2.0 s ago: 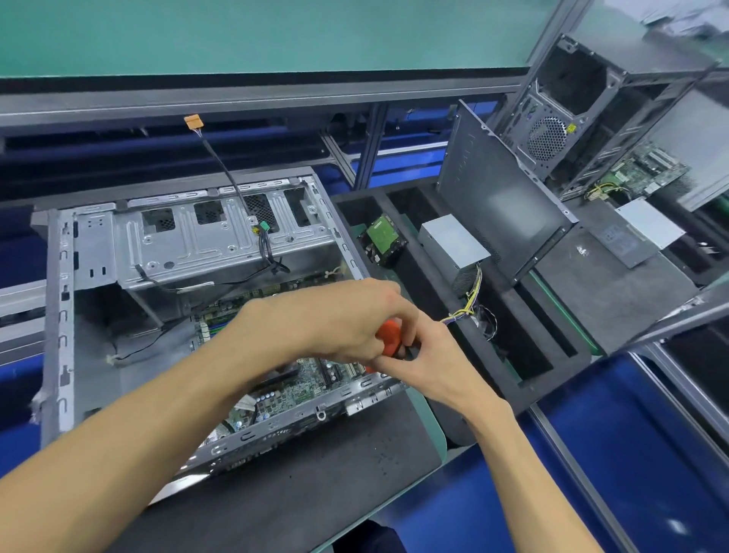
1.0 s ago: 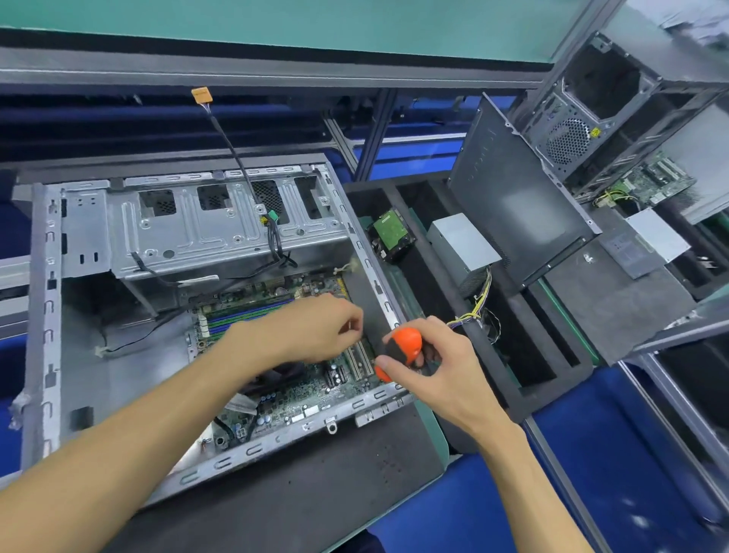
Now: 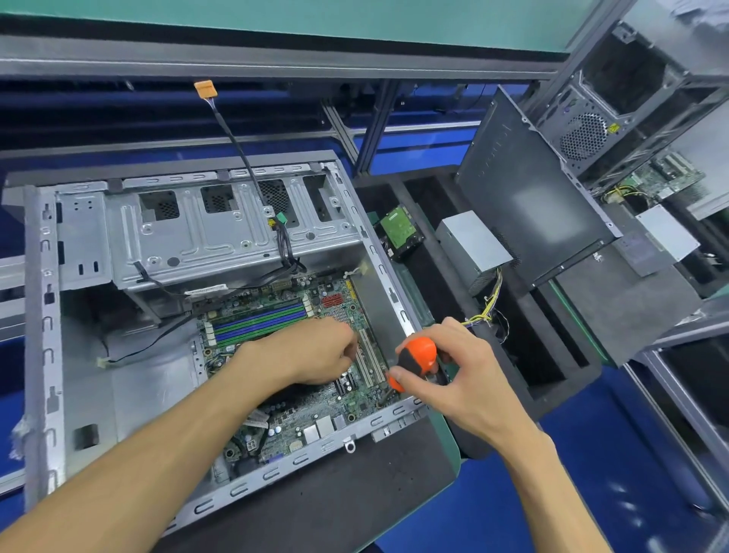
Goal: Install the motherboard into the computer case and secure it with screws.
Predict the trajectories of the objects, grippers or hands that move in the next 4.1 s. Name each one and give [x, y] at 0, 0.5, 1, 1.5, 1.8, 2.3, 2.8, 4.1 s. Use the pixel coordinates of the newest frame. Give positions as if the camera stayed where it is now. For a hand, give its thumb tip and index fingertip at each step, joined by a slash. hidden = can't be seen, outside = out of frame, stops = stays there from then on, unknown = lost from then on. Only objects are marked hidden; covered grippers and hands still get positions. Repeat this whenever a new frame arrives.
orange and black screwdriver: [410, 363] [407, 366] [407, 368] [423, 354] [436, 326] [407, 329] [501, 342] [455, 419]
left hand: [348, 356]/[350, 359] [363, 393]/[379, 397] [360, 394]/[352, 388] [351, 390]/[339, 393] [344, 366]/[344, 370] [338, 265]/[354, 261] [403, 308]/[415, 306] [227, 521]/[252, 492]
right hand: [393, 369]/[406, 361] [390, 375]/[402, 360] [388, 376]/[401, 364] [408, 340]/[420, 336] [440, 294]/[435, 293] [416, 351]/[414, 328] [480, 331]/[475, 336] [374, 396]/[373, 394]

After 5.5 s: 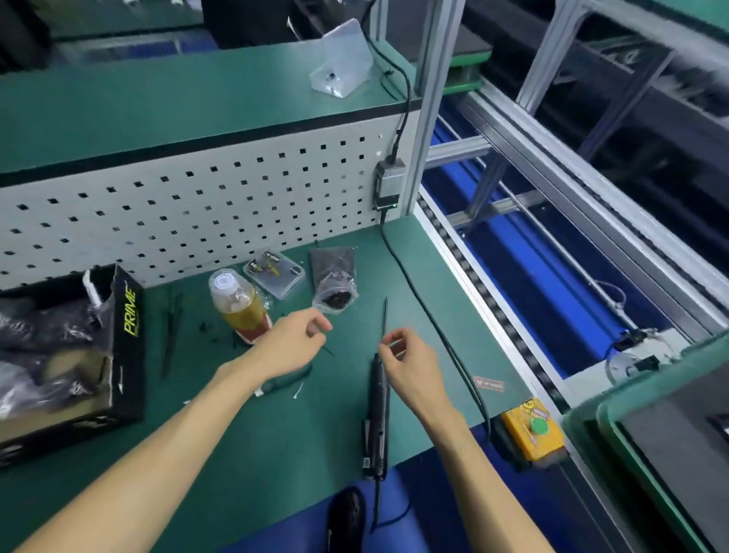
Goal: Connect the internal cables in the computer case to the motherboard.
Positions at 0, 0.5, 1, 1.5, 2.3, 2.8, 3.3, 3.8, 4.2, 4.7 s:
black corded electric screwdriver: [377, 405] [377, 405] [483, 376] outside hidden hidden hidden hidden hidden hidden
left hand: [322, 334]/[331, 331] [331, 352]/[339, 351] [464, 337]/[467, 353] outside unknown
right hand: [383, 346]/[383, 345] [366, 396]/[391, 381] [467, 356]/[491, 345] outside unknown

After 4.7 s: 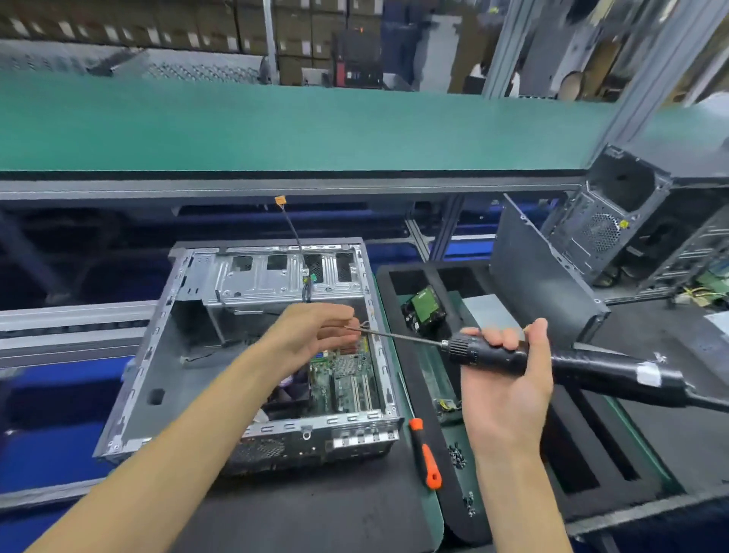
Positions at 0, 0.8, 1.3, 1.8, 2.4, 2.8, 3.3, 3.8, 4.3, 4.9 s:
black corded electric screwdriver: [552, 365] [382, 225] [318, 201] [313, 197] [312, 201] [302, 200] [281, 191] [251, 199] [221, 214] [211, 224]
small screw: [351, 328] [256, 331] [210, 281] [216, 280] [220, 281] [218, 280] [211, 278] [208, 279] [207, 283] hidden
left hand: [354, 313]/[356, 318] [247, 333]/[250, 349] [244, 322]/[248, 322] [243, 310]/[250, 305] [238, 307]/[245, 306] [241, 309]/[246, 307] [239, 306]/[246, 306] [254, 355]/[243, 327] [253, 370]/[245, 343] [256, 365]/[246, 340]
right hand: [537, 320]/[523, 342] [374, 200]/[365, 199] [300, 183]/[301, 180] [296, 179]/[297, 179] [294, 183]/[294, 182] [283, 184]/[282, 179] [253, 185]/[257, 175] [223, 195]/[231, 185] [190, 213]/[206, 212] [184, 225]/[194, 227]

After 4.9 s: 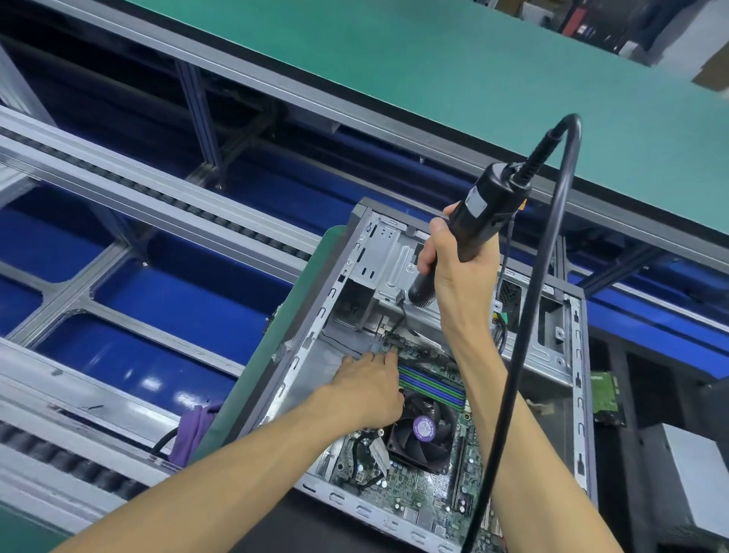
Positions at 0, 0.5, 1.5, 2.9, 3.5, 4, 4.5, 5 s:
black corded electric screwdriver: [467, 230] [463, 237] [461, 232] [455, 232] [455, 233] [512, 241] [715, 340] outside
left hand: [396, 387]/[390, 343] [396, 388]/[389, 343] [396, 388]/[389, 343] [377, 357]/[383, 330] [370, 369]/[377, 350] [372, 369]/[376, 368] [433, 345]/[422, 361] [610, 409]/[602, 452]
right hand: [432, 216]/[441, 224] [427, 226]/[431, 231] [424, 228]/[436, 232] [420, 229]/[431, 231] [419, 231]/[424, 213] [467, 234]/[463, 221] [672, 306]/[664, 305] outside

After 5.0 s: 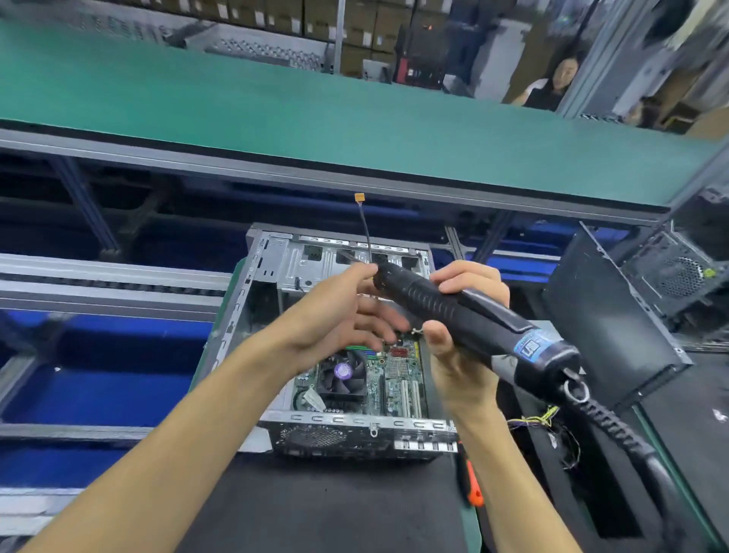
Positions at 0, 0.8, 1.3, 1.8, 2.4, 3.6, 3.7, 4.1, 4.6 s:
black corded electric screwdriver: [469, 323] outside outside outside outside hidden hidden hidden hidden
black cable with white label: [334, 308] [334, 308] [334, 308] [334, 308] [334, 308] [334, 308] [334, 308] [334, 308] [347, 280]
left hand: [384, 270]/[402, 302] outside outside outside outside [305, 458]/[314, 443] [324, 426]/[334, 417] [351, 353]/[351, 335] [354, 302]/[359, 287]
right hand: [437, 291]/[438, 264] outside outside outside outside [348, 453]/[337, 426] [368, 423]/[358, 404] [375, 360]/[364, 358] [370, 318]/[386, 287]

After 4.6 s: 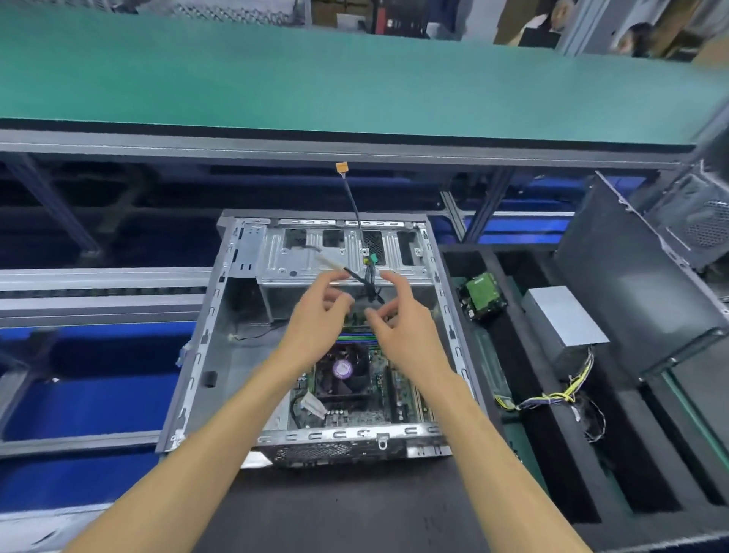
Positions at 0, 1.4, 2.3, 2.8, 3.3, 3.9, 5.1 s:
black cable with orange connector: [358, 217] [319, 285] [347, 224] [304, 216] [333, 286] [370, 237] [345, 245]
black cable with green connector: [371, 274] [368, 262] [387, 277] [373, 283] [379, 267] [406, 276] [385, 305]
black cable with white label: [336, 267] [340, 233] [375, 242] [394, 247] [317, 211] [290, 280] [282, 375]
left hand: [347, 293]/[351, 274] [373, 270]/[367, 274] [384, 283]/[383, 290] [376, 245]/[389, 218] [330, 220]/[335, 247] [291, 304]/[271, 315] [316, 238]/[330, 238]
right hand: [368, 309]/[382, 271] [380, 273]/[352, 276] [382, 264]/[377, 269] [364, 288]/[359, 269] [370, 261]/[365, 260] [410, 253]/[396, 254] [379, 307]/[386, 309]

